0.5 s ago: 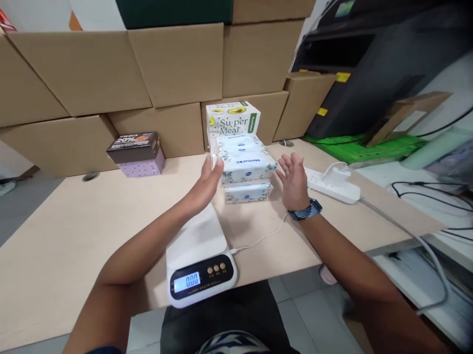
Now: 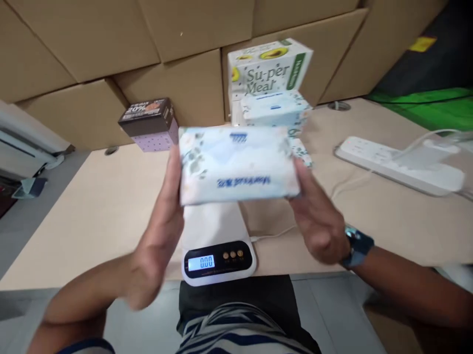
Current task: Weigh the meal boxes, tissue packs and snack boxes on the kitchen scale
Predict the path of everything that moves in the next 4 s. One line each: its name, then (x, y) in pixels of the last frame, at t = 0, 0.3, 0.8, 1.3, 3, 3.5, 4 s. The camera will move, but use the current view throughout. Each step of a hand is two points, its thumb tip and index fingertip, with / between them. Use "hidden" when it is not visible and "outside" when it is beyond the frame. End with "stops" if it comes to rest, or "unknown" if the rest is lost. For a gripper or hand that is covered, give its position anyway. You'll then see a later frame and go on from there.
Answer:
pale blue floral tissue pack: (239, 164) (220, 211) stops
left hand: (141, 260)/(179, 173) (116, 239)/(165, 206) (159, 196)/(168, 174) (167, 199)/(171, 176) (171, 204)/(171, 180) unknown
right hand: (307, 245)/(302, 168) (271, 224)/(266, 179) (279, 195)/(265, 175) unknown

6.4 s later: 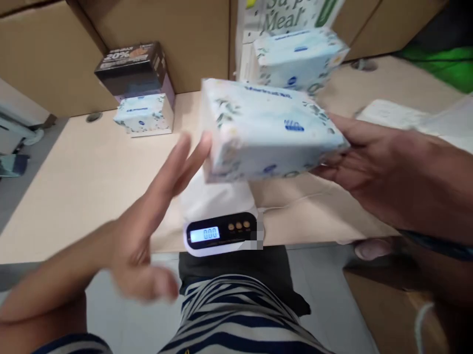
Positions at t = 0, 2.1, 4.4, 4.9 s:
pale blue floral tissue pack: (270, 131) (201, 169) (114, 76) (114, 76)
pale blue floral tissue pack: (299, 58) (299, 58) (308, 24) (220, 165)
right hand: (365, 127)/(297, 122) (261, 203)/(279, 143) (439, 25)/(328, 26) (283, 154)/(255, 174)

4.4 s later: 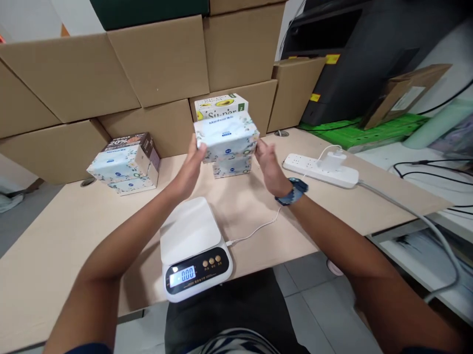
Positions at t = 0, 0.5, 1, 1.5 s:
pale blue floral tissue pack: (226, 137) (191, 213) (202, 213) (193, 212)
left hand: (204, 140)/(207, 124) (137, 231)/(160, 216) unknown
right hand: (271, 142)/(240, 134) (232, 201)/(222, 217) (230, 205)/(225, 208) (226, 196)/(221, 203)

